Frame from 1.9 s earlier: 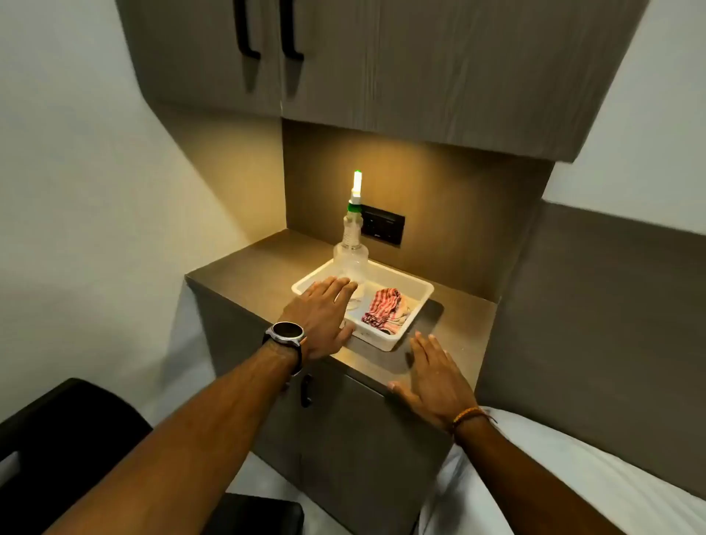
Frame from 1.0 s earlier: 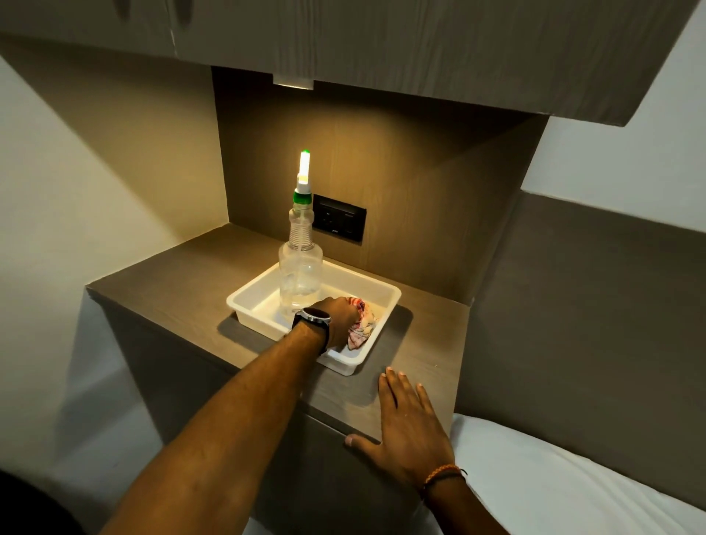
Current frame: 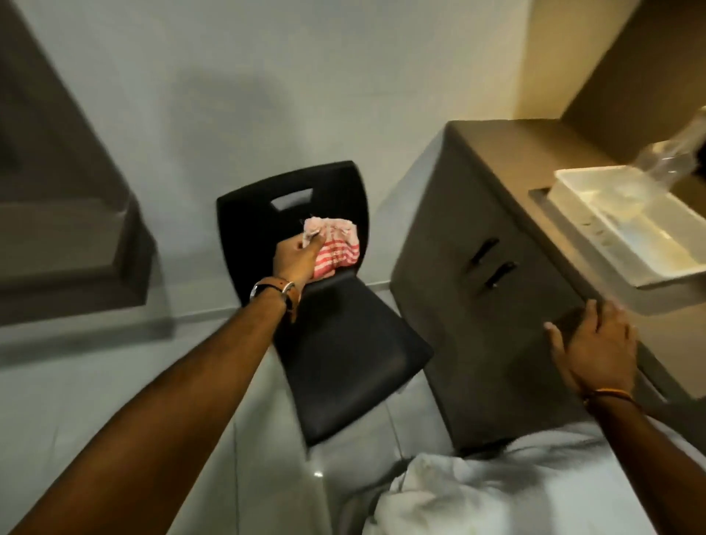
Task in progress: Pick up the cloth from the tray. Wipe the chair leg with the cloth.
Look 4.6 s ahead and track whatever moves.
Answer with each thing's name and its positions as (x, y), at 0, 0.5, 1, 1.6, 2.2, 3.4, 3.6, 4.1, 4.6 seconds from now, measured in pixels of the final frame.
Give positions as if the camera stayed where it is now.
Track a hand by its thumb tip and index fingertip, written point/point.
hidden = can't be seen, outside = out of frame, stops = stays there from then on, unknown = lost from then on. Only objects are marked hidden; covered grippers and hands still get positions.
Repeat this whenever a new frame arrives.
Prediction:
red and white checkered cloth: (332, 245) (217, 436) (285, 446) (312, 443) (309, 444) (308, 445) (314, 447) (307, 445) (308, 440)
left hand: (326, 235)/(327, 240) (217, 442)/(214, 434) (287, 478)/(275, 447) (316, 445)/(306, 426) (314, 444)/(306, 423) (307, 453)/(307, 441) (317, 420)/(316, 425) (308, 450)/(308, 431) (311, 446)/(313, 426)
right hand: (551, 323)/(589, 314) (301, 420)/(287, 403) (304, 425)/(299, 418) (301, 422)/(299, 414) stops

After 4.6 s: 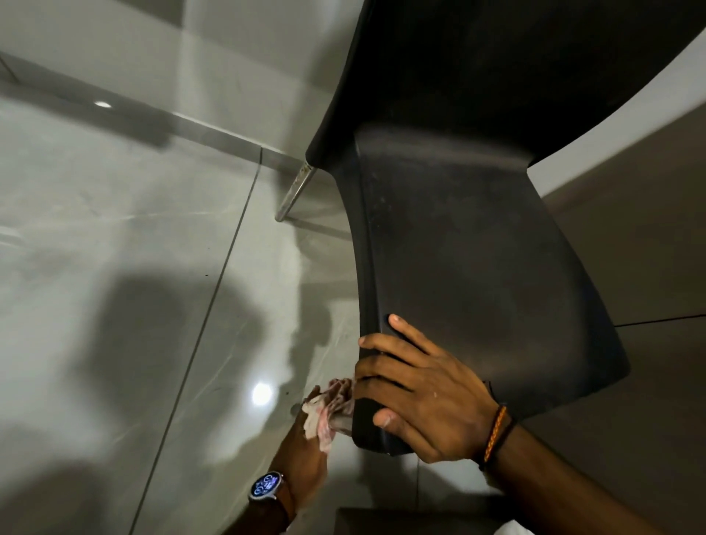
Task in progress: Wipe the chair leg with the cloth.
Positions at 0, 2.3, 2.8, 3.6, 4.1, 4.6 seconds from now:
red and white checkered cloth: (328, 410) (312, 173) (312, 172) (310, 169) (293, 186) (294, 181)
left hand: (331, 425)/(349, 394) (309, 188)/(308, 155) unknown
right hand: (373, 399)/(360, 383) (366, 252)/(354, 248) unknown

